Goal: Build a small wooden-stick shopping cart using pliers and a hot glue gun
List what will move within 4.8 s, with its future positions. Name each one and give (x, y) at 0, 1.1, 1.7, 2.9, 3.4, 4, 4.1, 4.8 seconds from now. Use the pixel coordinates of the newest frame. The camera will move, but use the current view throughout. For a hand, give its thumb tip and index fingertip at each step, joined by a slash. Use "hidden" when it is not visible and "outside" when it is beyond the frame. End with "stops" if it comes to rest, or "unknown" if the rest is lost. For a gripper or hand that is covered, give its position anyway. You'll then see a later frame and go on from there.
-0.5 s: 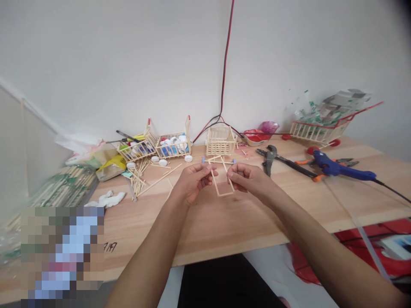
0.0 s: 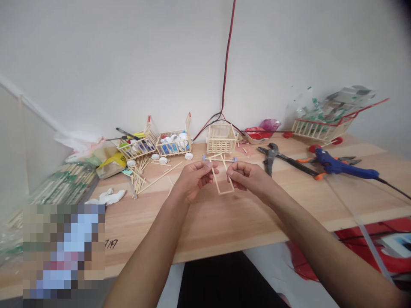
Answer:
U-shaped wooden stick frame: (215, 179) (216, 179) (214, 177) (206, 169) (202, 167) (209, 160) (207, 157) (200, 155)
straight wooden stick: (228, 173) (229, 172) (230, 172) (223, 157) (222, 155) (231, 149) stops
left hand: (217, 164)/(216, 167) (217, 164)/(217, 167) (216, 164)/(215, 166) (203, 155)/(206, 159) (200, 154)/(203, 158) (211, 145)/(211, 150) (209, 143)/(210, 148) (200, 147)/(200, 147)
right hand: (226, 173)/(230, 177) (228, 171)/(231, 177) (227, 170)/(231, 176) (219, 157)/(224, 162) (220, 155)/(223, 158) (229, 150)/(231, 153) stops

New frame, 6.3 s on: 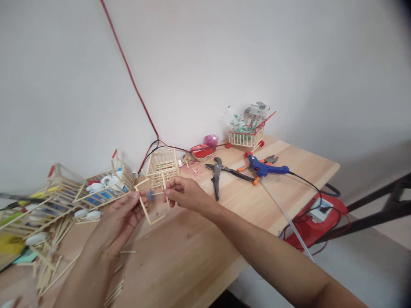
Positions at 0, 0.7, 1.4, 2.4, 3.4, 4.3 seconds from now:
U-shaped wooden stick frame: (143, 206) (151, 210) stops
straight wooden stick: (166, 191) (166, 200) stops
left hand: (144, 195)/(145, 192) (150, 195)/(153, 195) stops
right hand: (165, 193)/(169, 192) (161, 200)/(168, 201) stops

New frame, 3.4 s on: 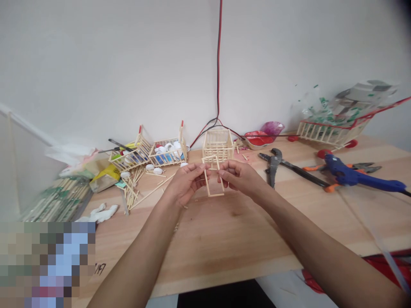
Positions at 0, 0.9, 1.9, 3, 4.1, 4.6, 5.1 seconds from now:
straight wooden stick: (220, 175) (220, 174) (214, 142) (216, 142) (215, 142) (218, 137) (219, 170)
left hand: (210, 165)/(209, 167) (208, 165)/(208, 166) (207, 165)/(208, 167) (205, 165)/(207, 167) stops
right hand: (217, 172)/(222, 175) (217, 171)/(222, 174) (219, 141)/(218, 146) (219, 143)/(221, 146) (218, 144)/(222, 147) (222, 139)/(226, 143) (215, 170)/(219, 173)

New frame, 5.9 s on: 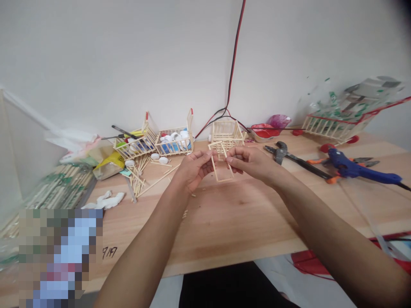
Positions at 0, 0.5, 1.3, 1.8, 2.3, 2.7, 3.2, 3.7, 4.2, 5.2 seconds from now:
U-shaped wooden stick frame: (214, 165) (215, 164) (207, 160) (206, 161) (208, 162) (222, 169) (222, 179) (226, 178) (228, 181) (229, 184)
straight wooden stick: (227, 160) (229, 159) (228, 129) (226, 130) (236, 141) (245, 148) (238, 168) (233, 177) (235, 181) (236, 184)
left hand: (213, 152)/(215, 154) (215, 152)/(216, 153) (207, 148)/(207, 151) (206, 148)/(207, 150) (210, 148)/(209, 150) (225, 155)/(224, 156) (221, 168)/(219, 169) (221, 168)/(220, 168) (212, 163)/(210, 160) (204, 161)/(205, 156)
right hand: (225, 161)/(228, 163) (225, 160)/(229, 163) (235, 130)/(231, 134) (232, 129)/(229, 134) (234, 144)/(236, 144) (241, 145)/(239, 144) (233, 166)/(236, 173) (228, 177)/(229, 184) (229, 181)/(236, 187) (230, 187)/(237, 190)

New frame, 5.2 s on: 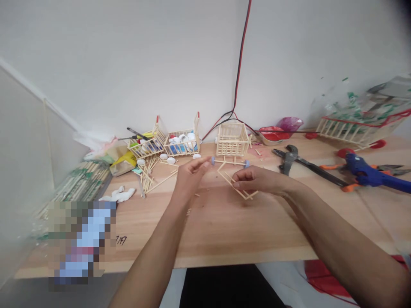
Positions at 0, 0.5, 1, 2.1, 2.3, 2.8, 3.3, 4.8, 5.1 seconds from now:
U-shaped wooden stick frame: (232, 185) (230, 190) (230, 194) (229, 195) (229, 195) (228, 192) (228, 191) (232, 187) (232, 186)
straight wooden stick: (239, 186) (235, 187) (234, 185) (235, 188) (235, 187) (233, 184) (231, 183) (233, 178) (233, 177)
left hand: (208, 162)/(209, 157) (221, 172)/(221, 170) (222, 176)/(222, 175) (223, 175)/(222, 178) (221, 175)/(220, 179) (219, 174)/(218, 177) stops
right hand: (232, 188)/(240, 192) (231, 190)/(240, 195) (230, 186)/(239, 194) (231, 188)/(235, 195) (230, 187)/(234, 195) (238, 185)/(242, 191) (243, 193)/(240, 190) (249, 184)/(249, 188) (248, 184)/(249, 188)

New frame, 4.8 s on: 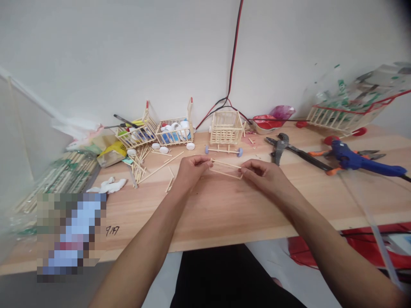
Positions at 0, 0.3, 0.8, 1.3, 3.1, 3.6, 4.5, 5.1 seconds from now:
straight wooden stick: (227, 165) (227, 164) (227, 165) (231, 158) (223, 162) (215, 153) (208, 150) (213, 150)
blue hot glue gun: (359, 161) (359, 161) (359, 161) (359, 161) hidden (259, 142) (261, 144) (258, 148)
left hand: (214, 163)/(213, 162) (213, 162)/(213, 162) (214, 163)/(215, 163) (212, 164)/(213, 159) (230, 163)/(228, 167) (219, 158)/(219, 162) (209, 156)/(210, 156) (209, 157)/(212, 157)

